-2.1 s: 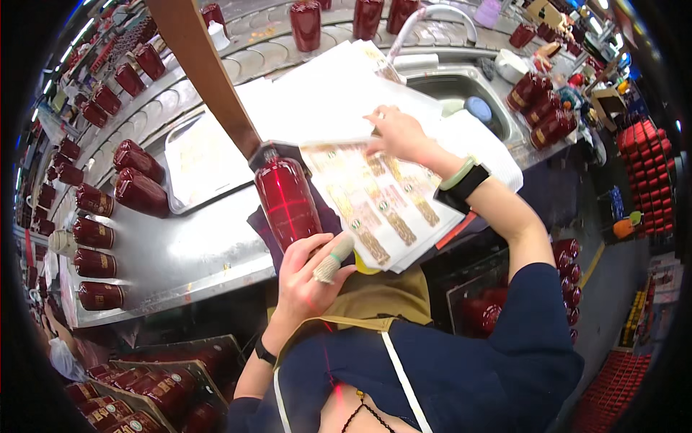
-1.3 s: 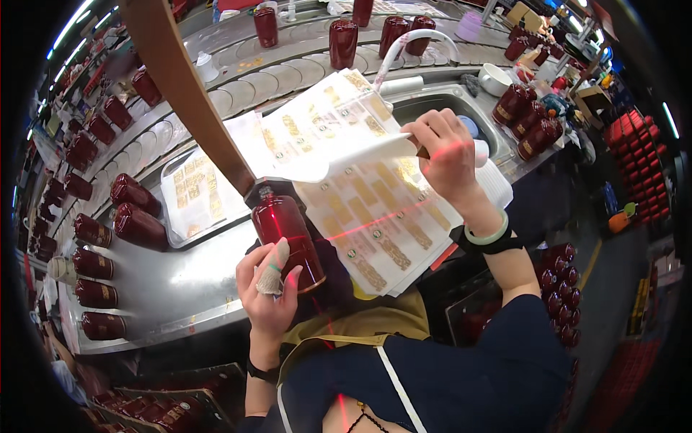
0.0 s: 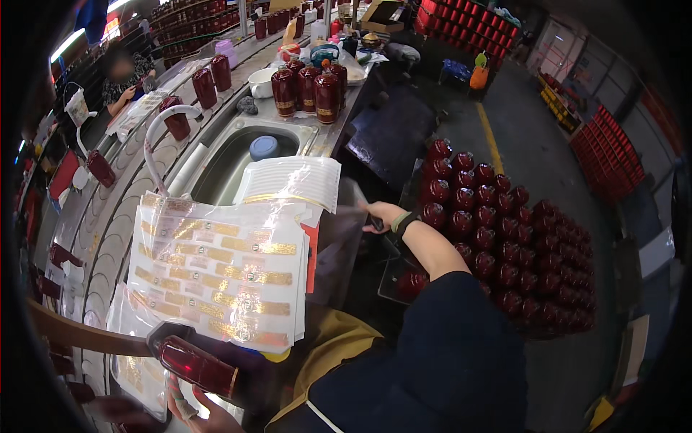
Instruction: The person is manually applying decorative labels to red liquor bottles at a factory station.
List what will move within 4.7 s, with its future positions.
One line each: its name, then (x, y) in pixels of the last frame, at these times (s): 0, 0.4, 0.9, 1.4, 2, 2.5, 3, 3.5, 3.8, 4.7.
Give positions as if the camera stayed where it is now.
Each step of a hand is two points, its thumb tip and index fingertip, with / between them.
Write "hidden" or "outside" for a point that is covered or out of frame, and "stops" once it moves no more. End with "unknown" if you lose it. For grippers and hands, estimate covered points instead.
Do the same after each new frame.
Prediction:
gold band label with green emblem: hidden hidden hidden hidden (208, 182) (215, 312) (210, 364) (212, 381) (247, 389) (214, 369)
dark green scraper card: (375, 223) (327, 138) (272, 167) (223, 197) (217, 238) (214, 293) (211, 342) (213, 345) (250, 344) (224, 331)
left hand: (190, 384)/(175, 380) (194, 384)/(170, 374) (197, 405)/(174, 397) (213, 381)/(169, 381) (241, 374)/(187, 375) (244, 376)/(191, 378) (245, 381)/(185, 380) (214, 391)/(193, 378) (243, 406)/(229, 393) (207, 386)/(200, 379)
right hand: (357, 202)/(361, 213) (314, 141)/(308, 130) (234, 165)/(233, 163) (203, 211)/(210, 208) (214, 192)/(217, 184) (207, 309)/(205, 307) (210, 358)/(199, 364) (216, 371)/(212, 363) (248, 370)/(251, 359) (217, 353)/(221, 343)

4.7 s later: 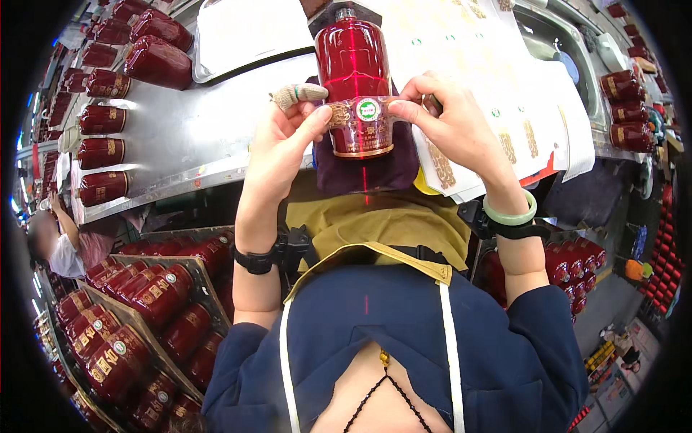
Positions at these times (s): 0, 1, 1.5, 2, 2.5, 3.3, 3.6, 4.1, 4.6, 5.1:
left hand: (325, 109)/(324, 94) (328, 117)/(321, 100) (327, 115)/(322, 102) (327, 115)/(322, 102) (329, 115)/(322, 101) (329, 116)/(320, 98) (316, 126)/(286, 93) (345, 146)/(314, 89) (349, 125)/(318, 83) (349, 122)/(318, 79)
right hand: (393, 105)/(406, 104) (392, 104)/(399, 108) (394, 106)/(401, 109) (395, 107)/(401, 108) (394, 108)/(402, 110) (433, 95)/(424, 81) (376, 160)/(405, 73) (371, 155)/(400, 70) (392, 118)/(400, 77) (406, 176)/(384, 162)

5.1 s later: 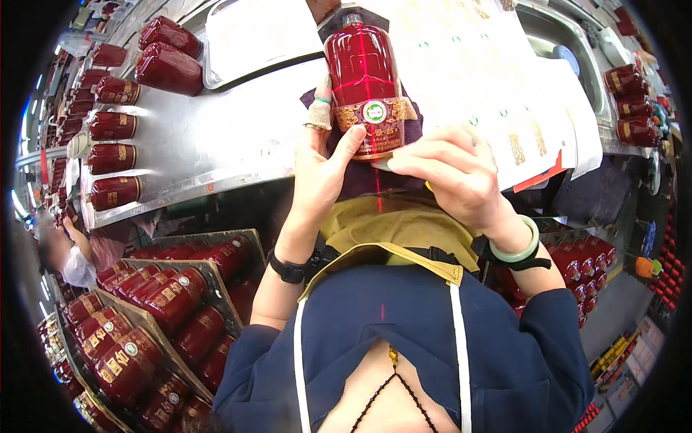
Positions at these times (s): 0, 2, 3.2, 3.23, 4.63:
gold band label with green emblem: (373, 111) (372, 116) (356, 121) (371, 118) (377, 116)
dark green scraper card: hidden hidden (416, 106) (409, 116) (430, 113)
left hand: (361, 125)/(329, 83) (370, 155)/(341, 107) (402, 161)/(380, 103) (396, 158)/(364, 100) (352, 113)/(331, 79)
right hand: (418, 176)/(396, 163) (395, 106)/(401, 94) (424, 94)/(425, 77) (418, 97)/(420, 82) (429, 122)/(434, 107)

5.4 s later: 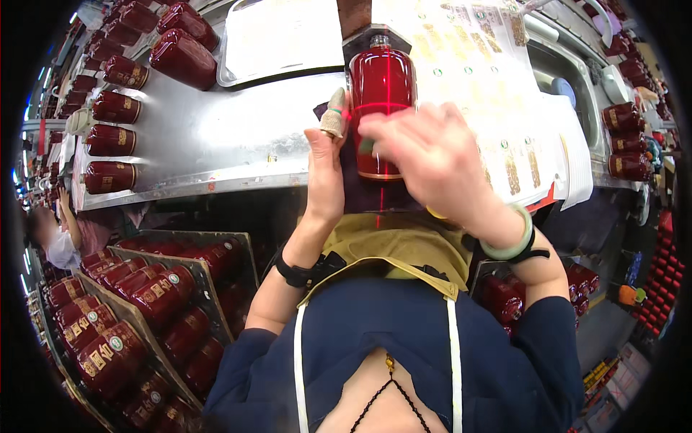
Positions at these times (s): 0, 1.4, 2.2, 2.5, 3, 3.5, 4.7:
dark green scraper card: (368, 144) (382, 142) (405, 123) (424, 128) (445, 134) (442, 130) (468, 117)
left hand: (303, 126)/(342, 95) (380, 170)/(353, 112) (376, 174)/(351, 115) (373, 173)/(368, 140) (377, 173)/(361, 142) (384, 177)/(402, 148) (389, 171)/(391, 121)
right hand: (393, 156)/(379, 138) (405, 146)/(399, 135) (413, 143)/(404, 127) (420, 137)/(429, 113) (447, 128)/(449, 113) (448, 121)/(451, 107) (473, 116)/(484, 102)

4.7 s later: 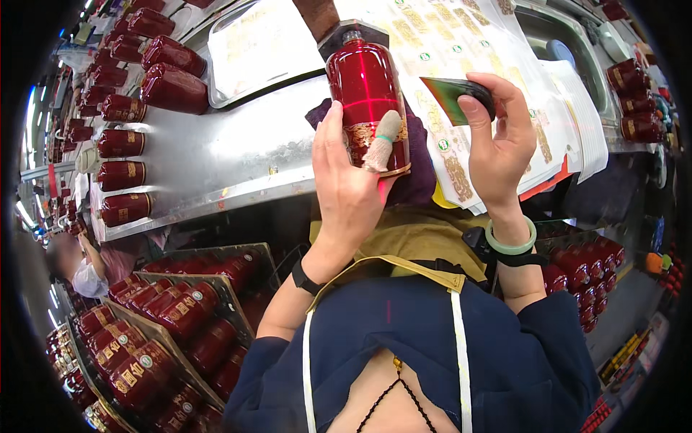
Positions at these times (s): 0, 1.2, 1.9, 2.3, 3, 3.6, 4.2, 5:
gold band label with green emblem: (370, 133) (372, 134) (380, 131) (373, 131) (388, 127) (377, 132) stops
dark green scraper card: (456, 100) (372, 187) (371, 177) (390, 147) (386, 145) (419, 100) (431, 112) (437, 112)
left hand: (389, 167)/(378, 117) (380, 163)/(333, 104) (377, 165)/(335, 109) (378, 168)/(331, 111) (384, 167)/(349, 118) (385, 174)/(335, 118) (375, 175)/(343, 124) (388, 169)/(393, 126)
right hand: (461, 98)/(470, 81) (396, 171)/(386, 169) (402, 167)/(395, 163) (409, 161)/(399, 157) (407, 172)/(396, 162) (416, 102)/(422, 80) (432, 107)/(440, 92) (441, 97)/(442, 84)

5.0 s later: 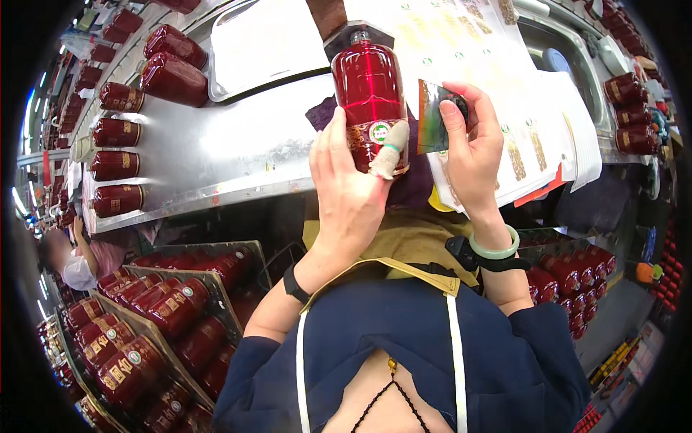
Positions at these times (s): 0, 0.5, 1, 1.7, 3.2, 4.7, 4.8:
red liquor bottle: (371, 106) (370, 109) (370, 111) (378, 112) (374, 113) (380, 118) (380, 118)
gold band label with green emblem: (377, 133) (373, 134) (372, 136) (380, 139) (373, 139) (390, 150) (390, 150)
dark green scraper card: (438, 116) (440, 128) (419, 141) (456, 123) hidden (419, 70) (419, 70)
gold character label: hidden hidden hidden hidden (279, 59) (377, 95) (377, 94)
left hand: (386, 170)/(394, 127) (372, 175)/(339, 116) (369, 171)/(337, 110) (254, 72)/(237, 55) (276, 63)/(274, 45) (379, 109)/(346, 78) (379, 109)/(345, 77)
right hand: (443, 101)/(444, 89) (439, 114)/(442, 105) (428, 121)/(430, 113) (468, 110)/(463, 99) (382, 182)/(390, 122) (373, 67)/(382, 54) (374, 68)/(382, 56)

